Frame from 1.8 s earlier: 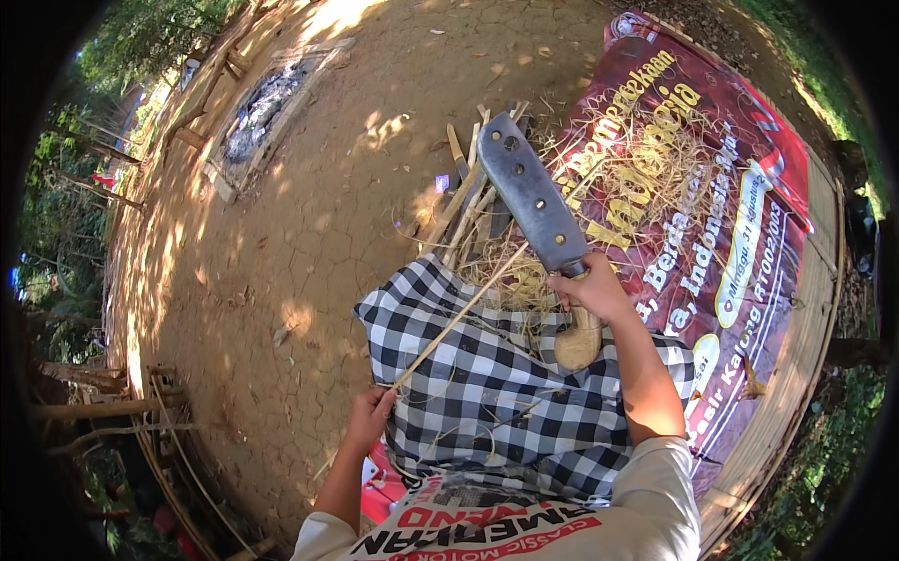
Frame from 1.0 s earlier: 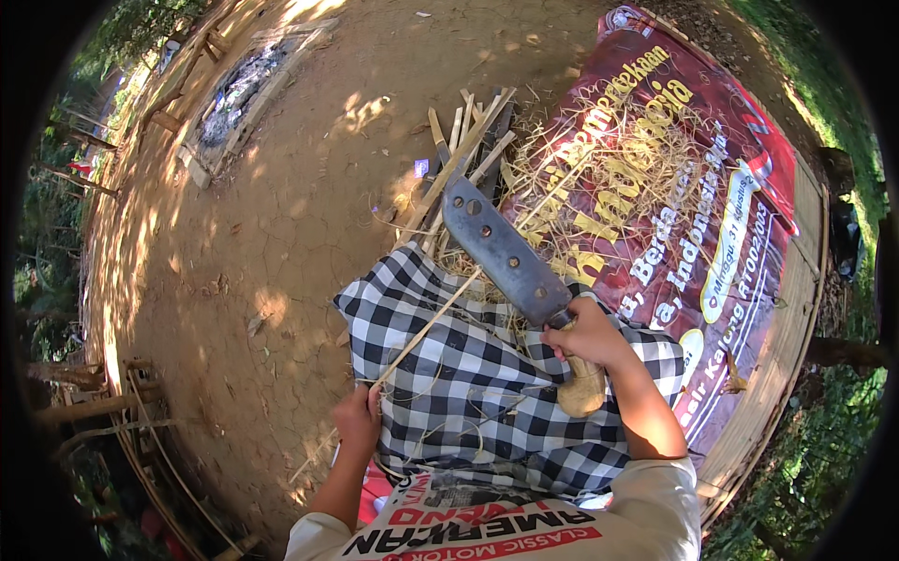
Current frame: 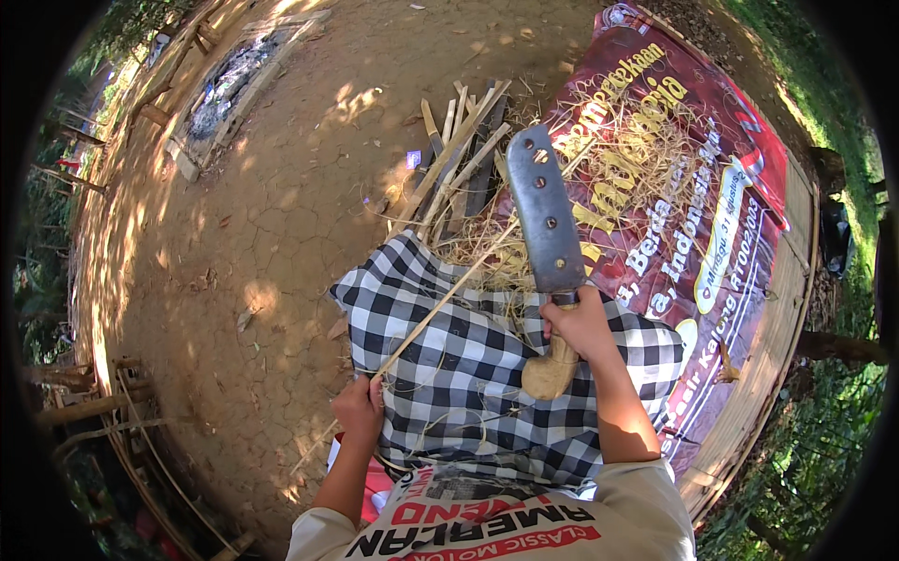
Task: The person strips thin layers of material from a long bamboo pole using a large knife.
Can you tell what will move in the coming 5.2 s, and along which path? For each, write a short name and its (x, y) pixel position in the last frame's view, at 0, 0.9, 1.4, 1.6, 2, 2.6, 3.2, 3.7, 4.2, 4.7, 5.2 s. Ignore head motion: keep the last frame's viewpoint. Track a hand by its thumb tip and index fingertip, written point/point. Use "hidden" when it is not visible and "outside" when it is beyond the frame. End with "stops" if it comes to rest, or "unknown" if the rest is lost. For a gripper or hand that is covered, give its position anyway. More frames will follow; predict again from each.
large knife with wooden handle: (552, 236) (480, 283) (486, 277) (467, 299) (461, 320) (511, 293) (442, 348) (470, 315) (563, 223) (586, 224) (545, 260)
long thin bamboo strip: (462, 282) (449, 295) (452, 299) (454, 306) (445, 313) (452, 301) (441, 298) (433, 312) (462, 291) (464, 289) (453, 298)
right hand: (545, 308)/(551, 300) (505, 351)/(510, 344) (503, 353)/(508, 346) (499, 362)/(504, 355) (489, 385)/(492, 379) (517, 372)/(518, 367) (483, 397)/(488, 389) (496, 384)/(503, 372) (561, 299)/(569, 298) (573, 309)/(576, 308) (558, 327)/(563, 320)

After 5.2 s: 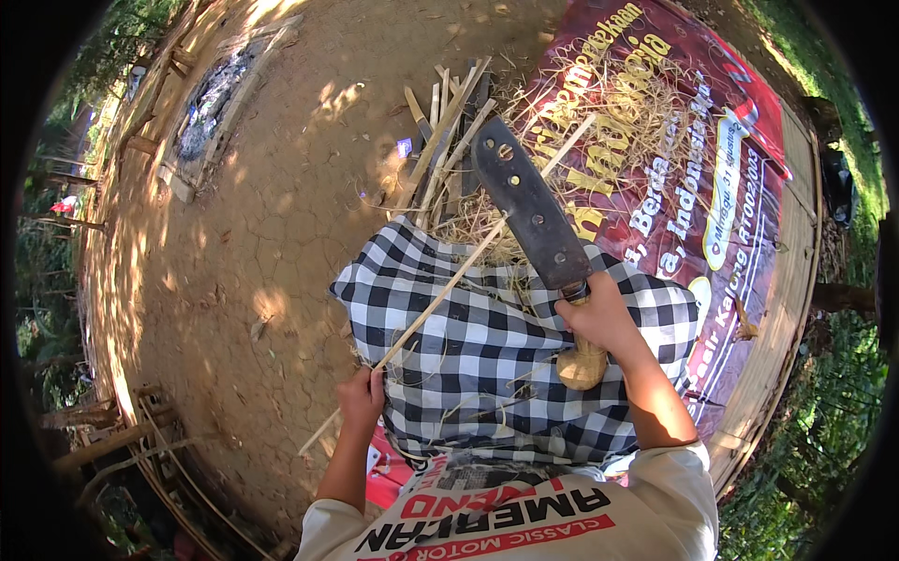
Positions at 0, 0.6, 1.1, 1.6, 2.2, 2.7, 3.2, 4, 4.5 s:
large knife with wooden handle: (542, 229) (570, 202) (528, 245) (556, 214) (502, 255) (479, 283) (505, 253) (523, 235) (461, 309)
long thin bamboo strip: (455, 279) (458, 277) (455, 286) (456, 281) (457, 277) (446, 281) (455, 275) (455, 277) (466, 264)
right hand: (564, 296)/(569, 288) (564, 292)/(566, 290) (554, 318)/(556, 312) (546, 302)/(550, 299) (532, 322)/(536, 317) (500, 355)/(504, 347) (525, 336)/(527, 330) (527, 322)/(531, 319) (502, 382)/(498, 367)

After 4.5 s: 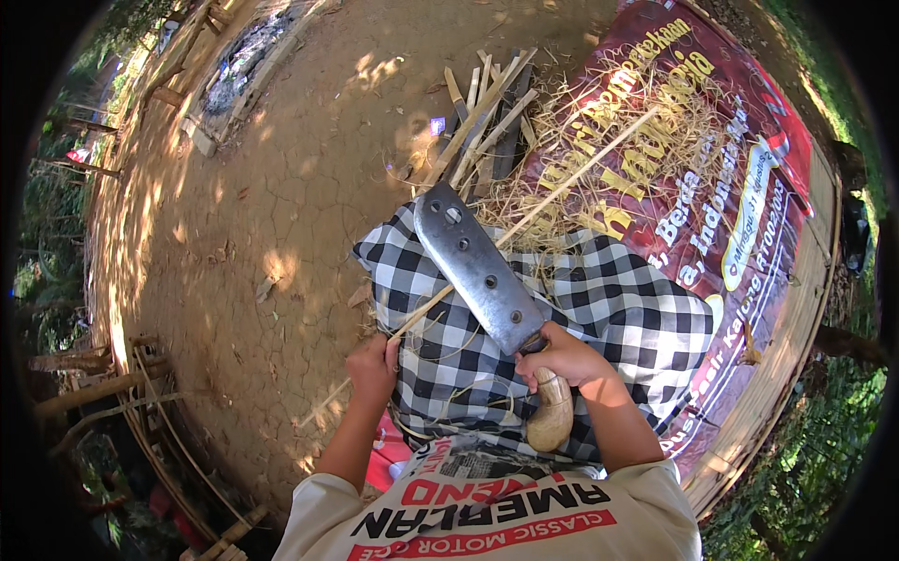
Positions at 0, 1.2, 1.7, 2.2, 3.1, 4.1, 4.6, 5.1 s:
large knife with wooden handle: (489, 286) (485, 285) (480, 292) (544, 256) (486, 289) (620, 181) (500, 244) (680, 185)
long thin bamboo strip: (496, 244) (490, 242) (485, 249) (489, 246) (499, 259) (486, 272) (470, 279) (487, 234)
left hand: (395, 338)/(385, 350) (396, 338)/(389, 348) (396, 337)/(393, 344) (396, 339)/(391, 347) (395, 364)/(391, 377) (402, 361)/(394, 376) (397, 363)/(390, 378) (394, 360)/(394, 372)
right hand: (520, 366)/(518, 350) (516, 349)/(521, 346) (516, 357)/(518, 353) (548, 345)/(552, 334) (552, 321)/(556, 293) (661, 229)/(670, 216) (569, 250)/(570, 246) (693, 236)/(702, 232)

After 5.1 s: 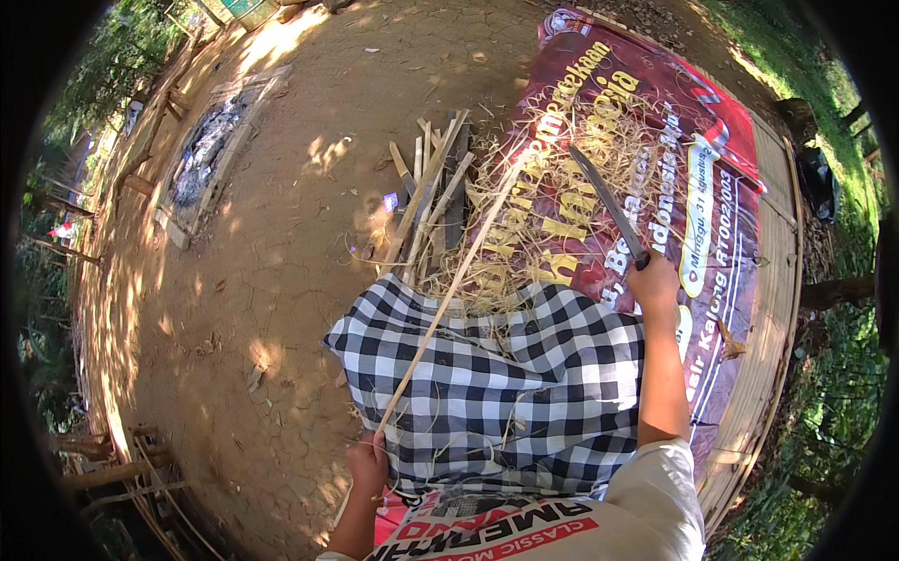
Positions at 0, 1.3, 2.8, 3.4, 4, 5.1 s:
large knife with wooden handle: (617, 216) (523, 199) (501, 250) (445, 337) (471, 271) (495, 245)
long thin bamboo strip: (444, 306) (429, 321) (445, 214) (434, 305) (444, 304) (462, 299)
left hand: (380, 433)/(382, 444) (371, 429)/(370, 440) (399, 377)/(401, 402) (392, 431)/(396, 458) stops
right hand: (638, 260)/(648, 253) (560, 241)/(566, 230) (560, 269)/(562, 244) (501, 334)/(498, 316) (517, 290)/(520, 276) (537, 268)/(539, 259)

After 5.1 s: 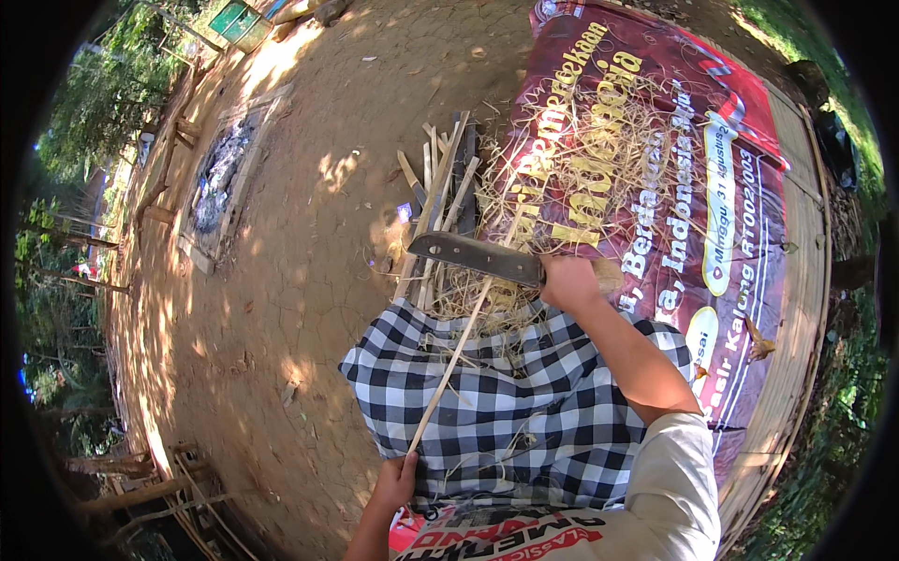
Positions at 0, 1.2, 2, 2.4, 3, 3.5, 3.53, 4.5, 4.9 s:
large knife with wooden handle: (500, 261) (531, 216) (468, 287) (478, 261) (574, 180) (494, 281) (498, 276) (468, 313) (507, 277)
long thin bamboo strip: (472, 318) (462, 318) (437, 332) (443, 313) (467, 290) (463, 324) (464, 323) (464, 344) (466, 332)
right hand: (546, 282)/(547, 272) (565, 256)/(570, 246) (527, 281)/(527, 270) (535, 276)/(537, 264) (588, 229)/(596, 228) (548, 285)/(548, 269) (550, 283)/(550, 268) (527, 311)/(527, 296) (551, 280)/(552, 265)

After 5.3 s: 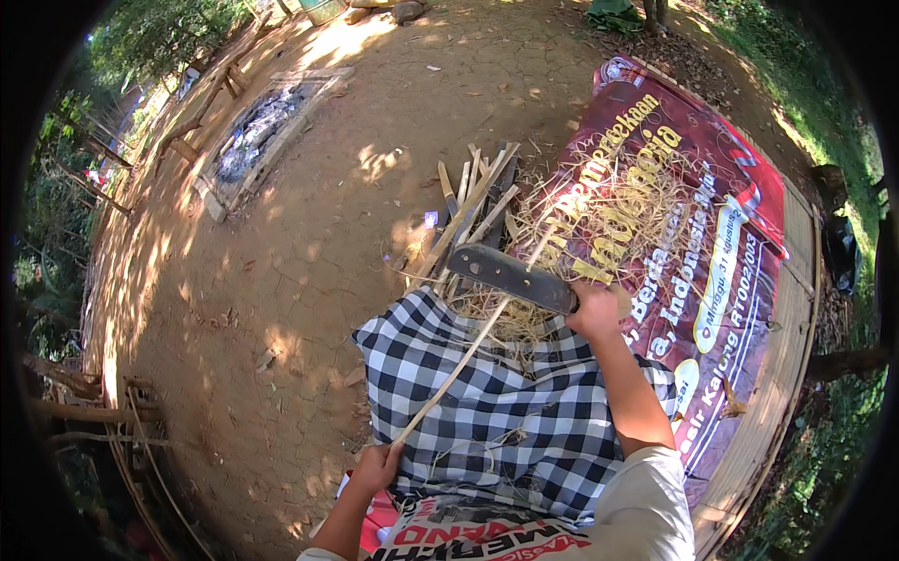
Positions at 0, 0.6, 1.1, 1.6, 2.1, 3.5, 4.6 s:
large knife with wooden handle: (531, 283) (526, 276) (547, 266) (559, 259) (550, 263) (557, 241) (529, 279)
long thin bamboo strip: (482, 337) (484, 330) (486, 332) (485, 332) (483, 332) (459, 321) (465, 341)
right hand: (571, 309)/(571, 292) (565, 309)/(568, 294) (576, 294)/(583, 283) (581, 291)/(588, 280) (589, 290)/(593, 279) (563, 287)/(573, 283) (565, 302)/(570, 293)

